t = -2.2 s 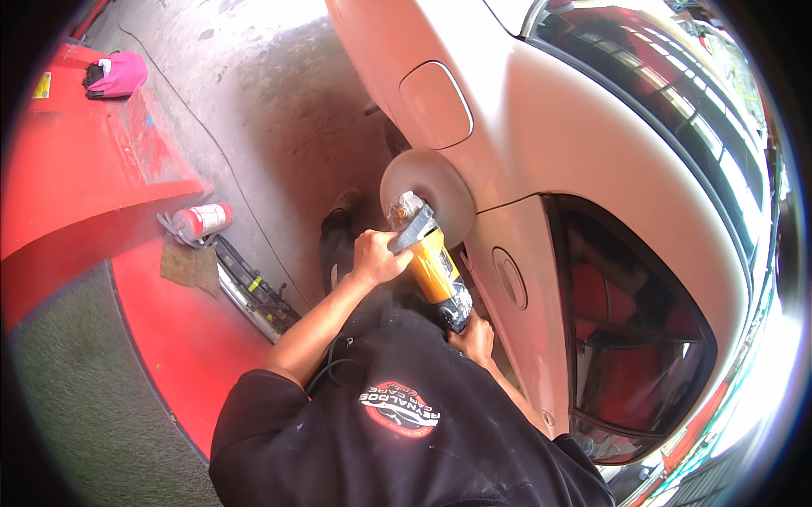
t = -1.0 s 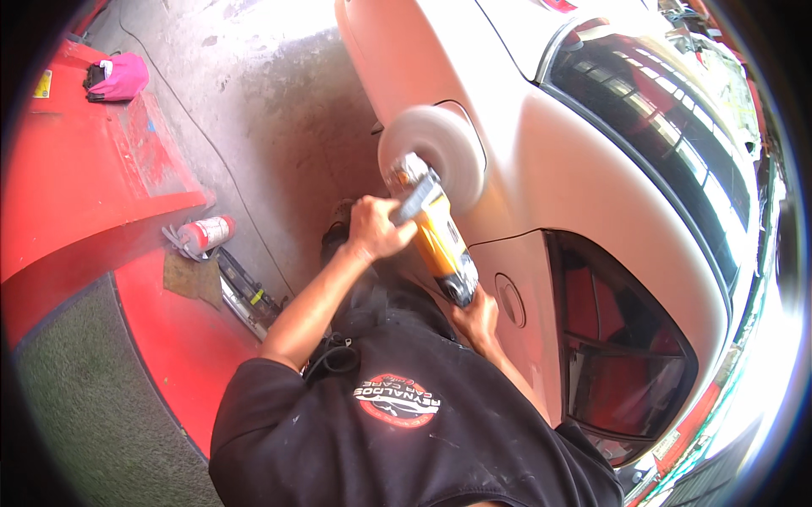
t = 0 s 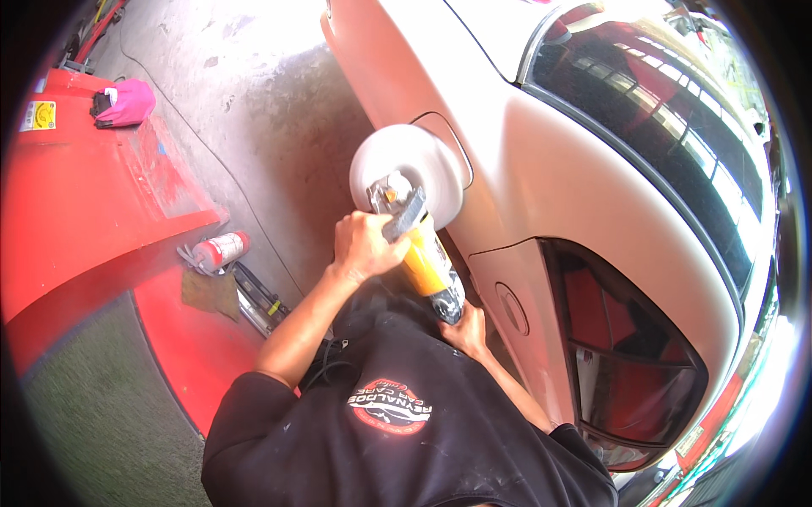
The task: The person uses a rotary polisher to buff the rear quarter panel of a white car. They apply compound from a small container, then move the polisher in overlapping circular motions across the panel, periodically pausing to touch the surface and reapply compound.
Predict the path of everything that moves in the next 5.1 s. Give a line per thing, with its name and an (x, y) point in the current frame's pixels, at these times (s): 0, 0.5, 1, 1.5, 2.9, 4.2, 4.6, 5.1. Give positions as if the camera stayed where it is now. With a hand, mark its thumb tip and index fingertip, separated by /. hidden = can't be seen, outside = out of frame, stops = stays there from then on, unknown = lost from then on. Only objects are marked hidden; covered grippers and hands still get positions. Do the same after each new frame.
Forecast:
yellow rotary polisher with wool pad: (416, 232) (411, 203) (413, 218) (427, 251) (428, 267) (413, 252) (407, 249) (403, 220)
left hand: (407, 232)/(392, 227) (421, 209)/(400, 200) (429, 218)/(403, 212) (436, 267)/(420, 255) (420, 282)/(412, 270) (405, 260)/(395, 255) (398, 255)/(388, 250) (387, 226)/(376, 222)
right hand: (442, 318)/(450, 301) (435, 307)/(440, 295) (422, 312)/(429, 298) (429, 335)/(433, 325) (444, 343)/(452, 328) (439, 324)/(447, 311) (430, 320)/(438, 309) (427, 307)/(436, 288)

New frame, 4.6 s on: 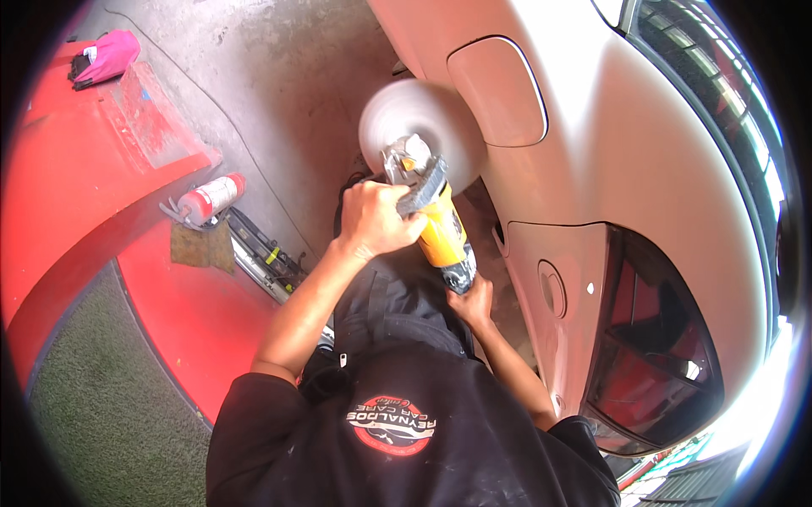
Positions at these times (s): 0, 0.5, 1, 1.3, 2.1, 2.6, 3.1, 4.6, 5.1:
yellow rotary polisher with wool pad: (430, 199) (429, 163) (455, 186) (436, 181) (452, 168) (484, 220) (455, 44) outside (445, 51)
left hand: (421, 210)/(408, 202) (410, 173)/(394, 166) (431, 190)/(414, 184) (420, 188)/(410, 177) (434, 185)/(414, 177) (509, 271)/(493, 241) (459, 47)/(437, 25) outside (427, 16)/outside
right hand: (450, 284)/(460, 270) (450, 272)/(461, 250) (464, 334)/(484, 313) (466, 335)/(490, 325) (458, 305)/(471, 287) (431, 310)/(440, 298) (361, 182)/(381, 168) (213, 54)/(237, 58) (264, 131)/(267, 139)

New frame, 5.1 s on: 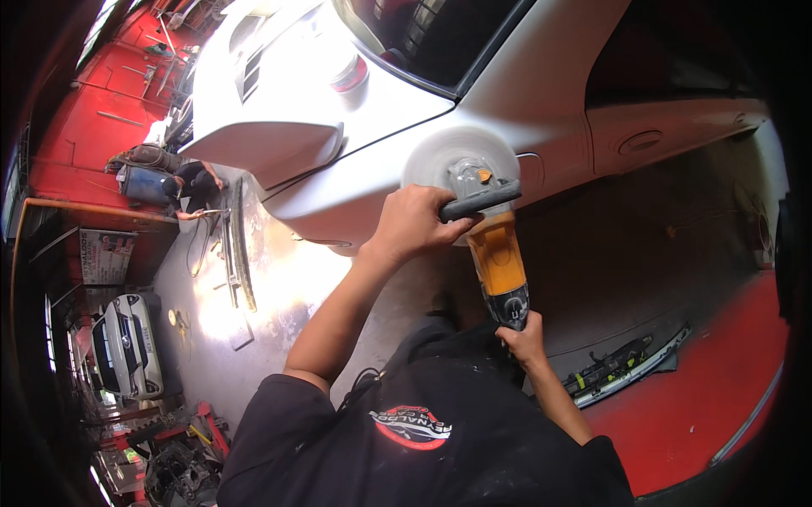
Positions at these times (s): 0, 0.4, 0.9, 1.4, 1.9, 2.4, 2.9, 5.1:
yellow rotary polisher with wool pad: (483, 210) (406, 226) (301, 248) (409, 236) (427, 222) (318, 259) (344, 255) (507, 201)
left hand: (474, 220)/(449, 214) (382, 239)/(366, 239) (275, 257)/(268, 267) (381, 249)/(365, 248) (404, 234)/(385, 240) (292, 278)/(287, 289) (314, 281)/(302, 291) (532, 210)/(516, 195)
right hand: (497, 328)/(502, 328) (442, 328)/(449, 325) (341, 326)/(363, 320) (439, 322)/(443, 338) (477, 305)/(482, 319) (383, 311)/(406, 311) (407, 331)/(429, 316) (445, 269)/(445, 255)

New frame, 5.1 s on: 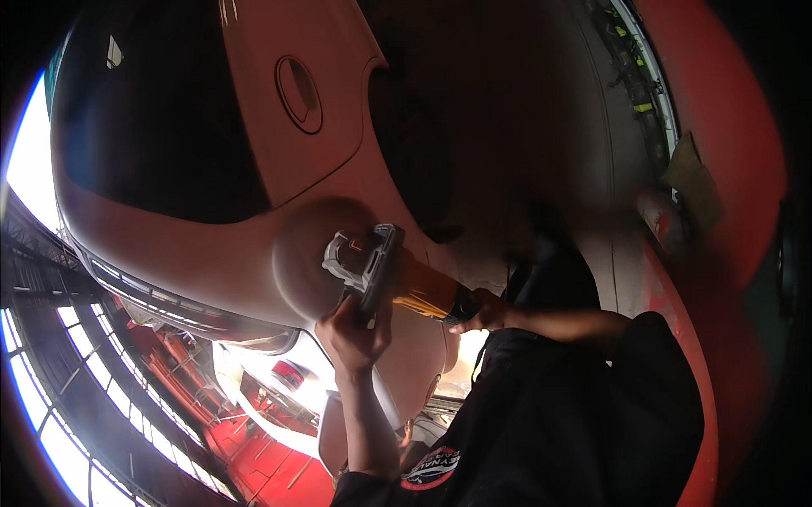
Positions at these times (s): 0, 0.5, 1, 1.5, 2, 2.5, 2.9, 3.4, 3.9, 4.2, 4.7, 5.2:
yellow rotary polisher with wool pad: (387, 273) (430, 202) (410, 221) (365, 330) (425, 244) (451, 224) (446, 308) (447, 323) (457, 270) (433, 258) (433, 356) (452, 417)
left hand: (380, 291)/(366, 305) (450, 194)/(430, 203) (421, 226)/(400, 231) (375, 370)/(366, 374) (442, 261)/(422, 275) (480, 218)/(462, 230) (473, 339)/(456, 349) (468, 359)/(456, 368) (481, 287)/(463, 304) (455, 295)/(438, 310) (448, 400)/(439, 407) (473, 423)/(474, 425)
right hand: (454, 333)/(449, 312) (478, 275)/(472, 272) (461, 287)/(467, 283) (447, 352)/(448, 333) (475, 299)/(467, 286) (495, 281)/(487, 270) (478, 346)/(472, 330) (491, 348)/(485, 333) (503, 308)/(494, 289) (494, 300)/(488, 283) (496, 355)/(490, 337) (460, 356)/(433, 337)

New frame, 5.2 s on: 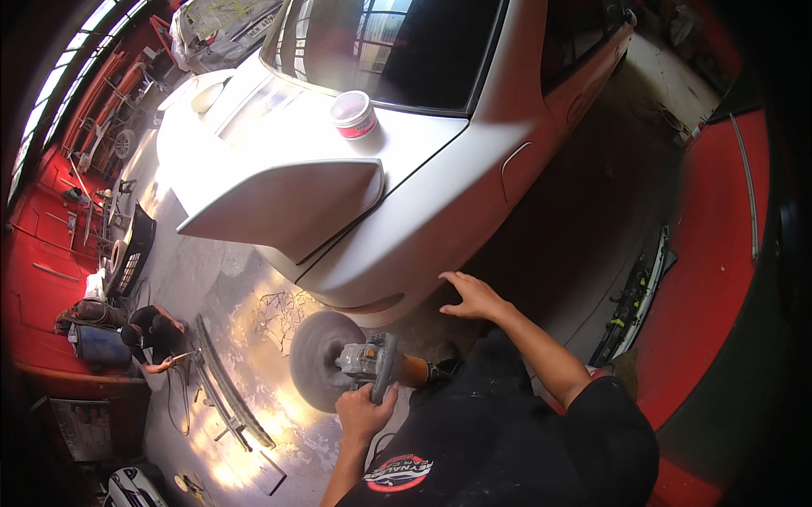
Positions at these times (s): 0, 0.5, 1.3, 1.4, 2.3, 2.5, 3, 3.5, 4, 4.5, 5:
yellow rotary polisher with wool pad: (373, 363) (388, 423) (413, 450) (409, 450) (391, 408) (390, 411) (400, 421) (415, 427) (427, 432) (470, 413) (535, 401)
left hand: (396, 385)/(381, 395) (402, 426)/(394, 431) (415, 448)/(413, 452) (412, 449)/(408, 454) (397, 416)/(387, 423) (398, 414)/(393, 421) (408, 415)/(406, 421) (420, 419)/(419, 426) (429, 424)/(430, 433) (482, 402)/(480, 413) (530, 386)/(540, 392)
right hand: (444, 312)/(441, 277) (351, 132)/(329, 118) (353, 120)/(345, 98) (380, 127)/(378, 102) (402, 290)/(398, 257) (390, 318)/(369, 294) (425, 307)/(394, 299) (432, 291)/(398, 288) (366, 172)/(344, 141) (354, 131)/(328, 130) (423, 217)/(398, 225)

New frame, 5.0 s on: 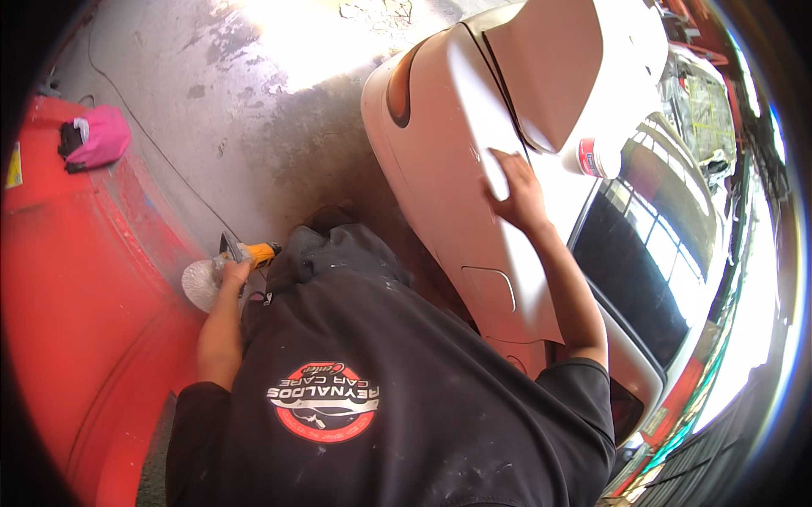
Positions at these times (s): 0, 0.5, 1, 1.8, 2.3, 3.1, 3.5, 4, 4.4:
yellow rotary polisher with wool pad: (236, 261) (257, 306) (272, 323) (295, 330) (284, 329) (314, 338) (315, 332) (303, 249) (366, 165)
left hand: (253, 256)/(244, 267) (269, 307)/(264, 311) (277, 320)/(277, 327) (295, 331)/(296, 337) (283, 322)/(283, 329) (321, 395)/(311, 408) (317, 388)/(305, 397) (325, 309)/(301, 324) (372, 240)/(362, 223)
right hand: (494, 184)/(498, 154) (433, 207)/(417, 177) (461, 263)/(444, 236) (426, 210)/(417, 176) (413, 277)/(404, 242) (274, 241)/(248, 246) (318, 281)/(299, 251) (310, 307)/(302, 269) (316, 235)/(328, 206)

